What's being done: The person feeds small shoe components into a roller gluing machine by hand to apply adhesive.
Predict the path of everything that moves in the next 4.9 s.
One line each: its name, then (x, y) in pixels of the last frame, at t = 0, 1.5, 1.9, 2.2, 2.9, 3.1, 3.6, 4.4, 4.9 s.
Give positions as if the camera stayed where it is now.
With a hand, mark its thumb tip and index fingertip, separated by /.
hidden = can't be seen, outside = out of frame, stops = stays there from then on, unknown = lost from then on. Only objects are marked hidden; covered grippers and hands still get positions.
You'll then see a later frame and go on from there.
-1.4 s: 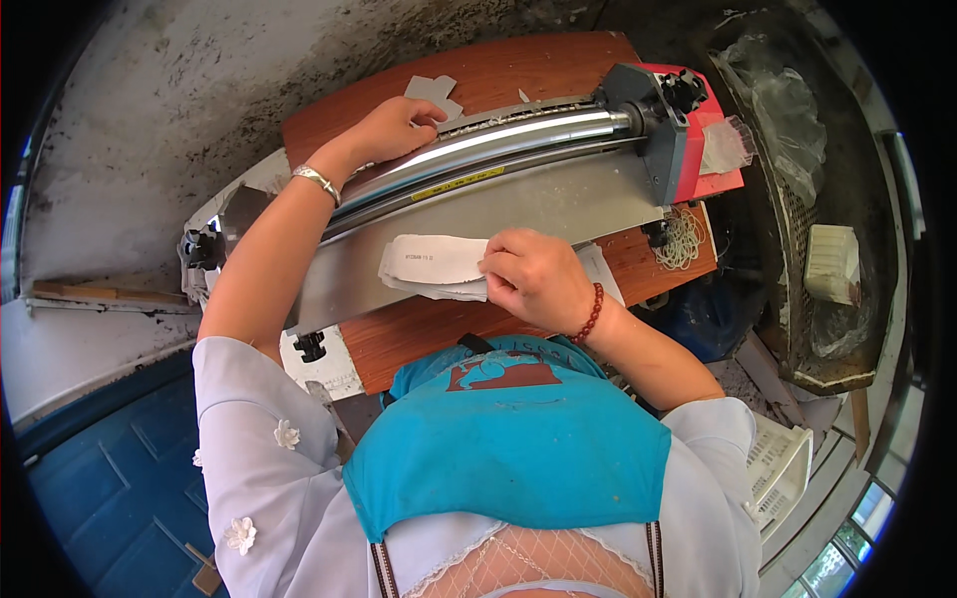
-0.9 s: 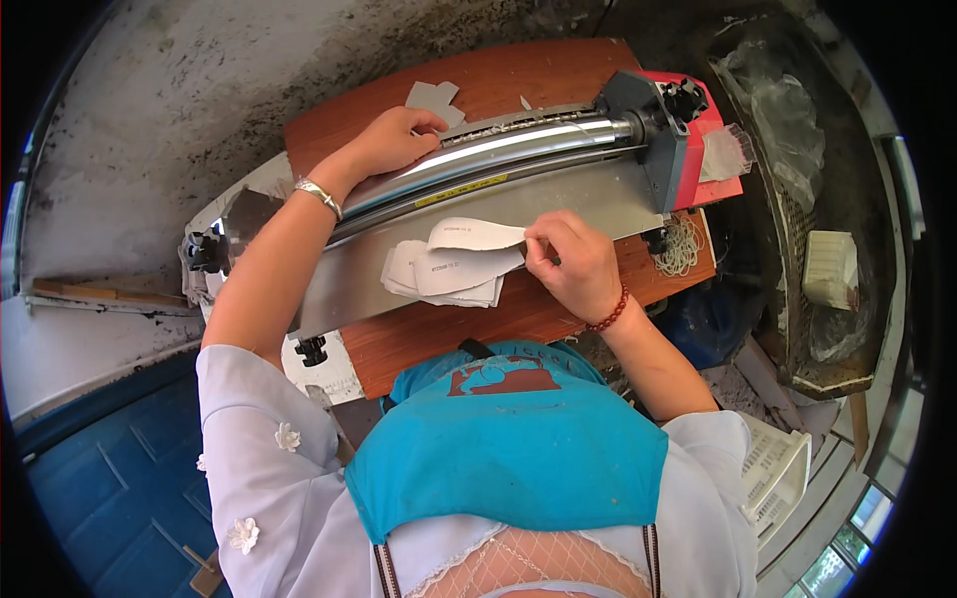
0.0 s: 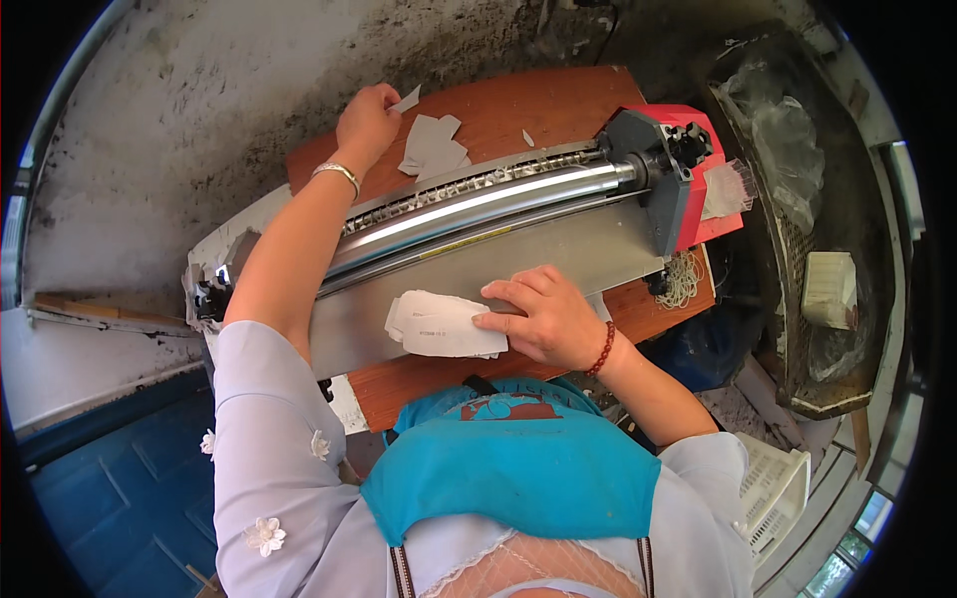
white fabric shoe piece: (453, 333) (460, 276) (461, 268) (483, 238) (433, 133) (439, 132) hidden hidden hidden
white fabric shoe piece: hidden (446, 322) (446, 322) (446, 322) (436, 326) (436, 323) (463, 293) (411, 110) (432, 133)
white fabric shoe piece: hidden hidden hidden hidden hidden hidden (449, 326) (442, 319) (488, 287)
left hand: (397, 119)/(396, 112) (447, 186)/(446, 189) (443, 188)/(445, 191) (441, 191)/(444, 190) (420, 160)/(424, 146) (427, 157)/(431, 141) (439, 169)/(447, 159) (399, 117)/(400, 108) (415, 152)/(430, 145)
right hand: (516, 332)/(484, 324) (516, 289)/(503, 275) (514, 284)/(499, 270) (513, 280)/(501, 267) (481, 352)/(471, 327) (480, 352)/(470, 329) (507, 318)/(501, 309) (482, 344)/(471, 327) (533, 312)/(523, 294)

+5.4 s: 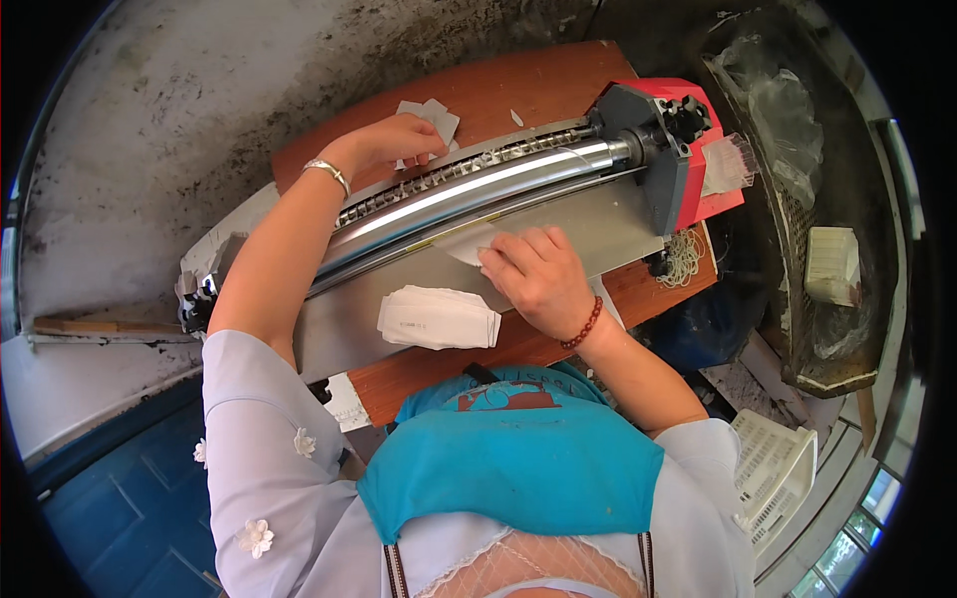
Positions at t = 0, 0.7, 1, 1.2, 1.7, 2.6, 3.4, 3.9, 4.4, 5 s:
white fabric shoe piece: (471, 245) (421, 119) (427, 121) (427, 121) hidden hidden hidden hidden hidden hidden
white fabric shoe piece: (435, 318) (435, 318) (419, 321) (418, 316) (479, 272) (393, 77) hidden hidden hidden hidden
white fabric shoe piece: hidden hidden hidden hidden (458, 305) (447, 300) (409, 148) (395, 91) (428, 125) hidden
white fabric shoe piece: hidden hidden hidden hidden hidden hidden (442, 314) (426, 316) (471, 288) (444, 159)
left hand: (437, 153)/(434, 158) (401, 128)/(402, 109) (413, 147)/(413, 132) (412, 140)/(411, 133) (435, 144)/(442, 139) (389, 101)/(385, 93) (437, 172)/(434, 172) (384, 110)/(385, 95) (414, 145)/(408, 143) (425, 162)/(423, 162)
right hand: (504, 272)/(495, 259) (468, 346)/(456, 323) (464, 346)/(452, 328) (469, 331)/(463, 319) (520, 286)/(511, 275) (489, 321)/(482, 304) (484, 269)/(479, 254) (472, 351)/(460, 326) (515, 308)/(507, 296) (470, 338)/(461, 308)

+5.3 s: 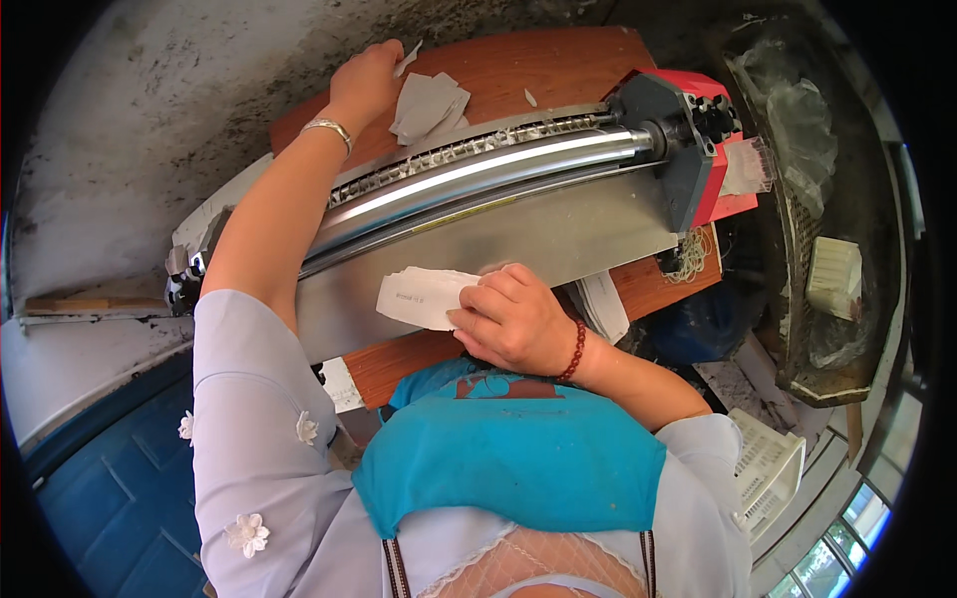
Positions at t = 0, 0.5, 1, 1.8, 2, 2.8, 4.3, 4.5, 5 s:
white fabric shoe piece: (425, 300) (479, 245) (433, 98) hidden hidden hidden hidden hidden hidden
white fabric shoe piece: hidden (444, 299) (435, 293) (502, 210) (464, 137) (430, 107) hidden hidden hidden
white fabric shoe piece: hidden hidden hidden (453, 296) (444, 292) (485, 221) hidden hidden hidden
white fabric shoe piece: hidden hidden hidden hidden hidden (452, 294) (516, 248) (523, 250) (545, 231)
left hand: (401, 81)/(401, 62) (444, 123)/(434, 128) (419, 101)/(421, 96) (459, 138)/(448, 145) (443, 137)/(443, 133) (428, 118)/(430, 112) (464, 94)/(470, 102) (555, 207)/(558, 179) (539, 215)/(543, 224)
right hand: (470, 332)/(461, 315) (526, 264)/(520, 251) (481, 336)/(471, 312) (508, 283)/(506, 263) (492, 331)/(485, 304) (507, 258)/(508, 240) (548, 260)/(543, 243) (560, 233)/(554, 221) (576, 244)/(561, 220)

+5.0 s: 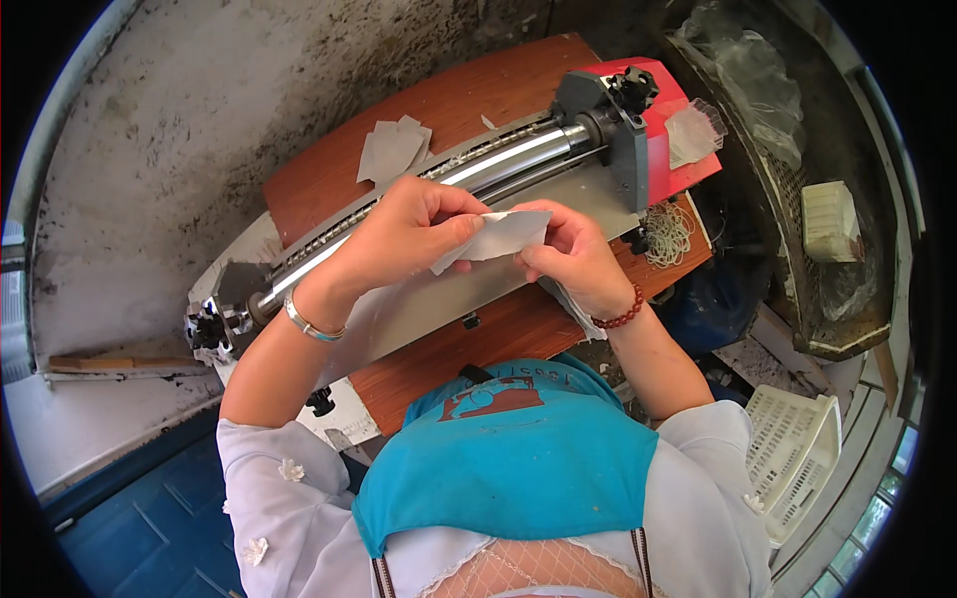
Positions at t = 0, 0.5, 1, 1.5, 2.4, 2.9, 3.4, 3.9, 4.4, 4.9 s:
white fabric shoe piece: (493, 236) (506, 241) (496, 250) (455, 275) (410, 153) (391, 147) (402, 144) stops
left hand: (481, 222)/(492, 230) (484, 236)/(491, 240) (464, 255)/(474, 248) (386, 215)/(392, 200) (386, 157)/(392, 152) (371, 130)/(375, 127) (390, 178)/(397, 171) (387, 172)/(394, 165) (380, 171)/(395, 160) (388, 158)/(392, 155)
right hand: (523, 241)/(508, 223) (526, 245)/(507, 251) (511, 253)/(499, 239) (495, 298)/(475, 286) (496, 275)/(478, 266) (506, 280)/(487, 271) (507, 289)/(492, 276) (612, 304)/(609, 292) (593, 307)/(603, 286) (590, 305)/(600, 285)

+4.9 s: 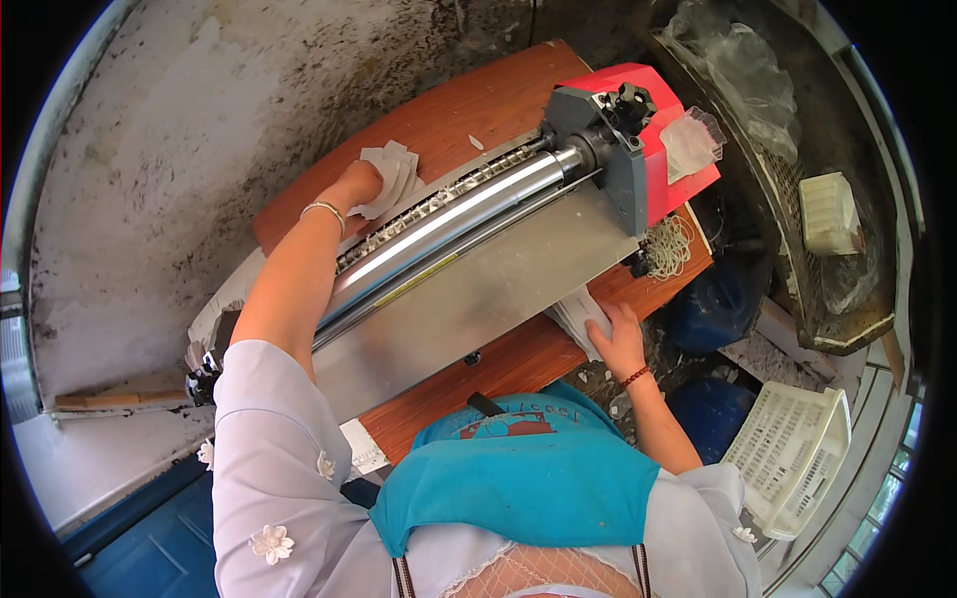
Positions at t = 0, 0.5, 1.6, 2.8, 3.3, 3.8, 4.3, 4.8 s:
stack of white shoe pieces: (580, 320) (578, 321) (457, 419) (400, 397) stops
white fabric shoe piece: hidden hidden hidden (407, 359) (416, 351) (472, 313) (497, 298) (467, 277)
left hand: (374, 186)/(378, 182) (376, 201)/(377, 193) (365, 224)/(371, 198) (380, 226)/(389, 205) (384, 226)/(393, 206) (389, 224)/(400, 210) (402, 218)/(411, 210) (405, 216)/(413, 208)
right hand: (590, 325)/(599, 303) (587, 327)/(597, 305) (494, 404)/(476, 346) (463, 376)/(445, 360) (478, 339)/(463, 335) (521, 327)/(504, 318) (542, 296)/(525, 285) (507, 268)/(487, 258)

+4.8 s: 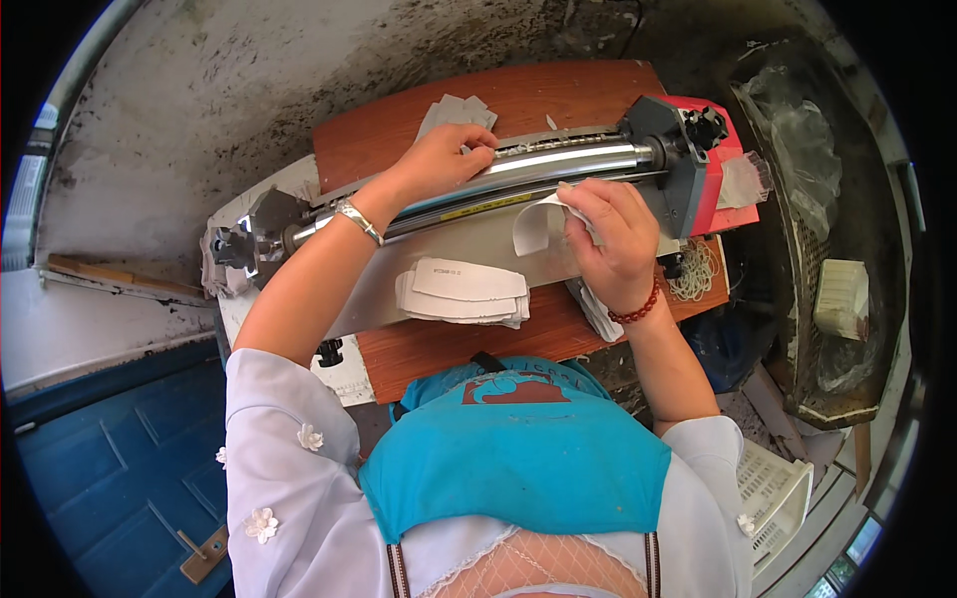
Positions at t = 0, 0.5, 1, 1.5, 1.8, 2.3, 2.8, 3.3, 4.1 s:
white fabric shoe piece: (540, 217) (519, 249) (514, 242) (504, 233) (506, 235) (502, 225) (497, 224) (517, 234) hidden
left hand: (487, 154)/(493, 152) (503, 157)/(491, 161) (510, 162)/(498, 163) (506, 158)/(487, 165) (510, 158)/(484, 167) (508, 158)/(483, 169) (511, 153)/(483, 171) (514, 162)/(490, 173) (506, 150)/(486, 163)
right hand: (574, 222)/(567, 202) (556, 268)/(544, 254) (549, 272)/(536, 261) (537, 256)/(523, 242) (541, 259)/(526, 244) (535, 241)/(525, 226) (535, 242)/(520, 226) (549, 269)/(539, 241) (528, 246)/(522, 234)

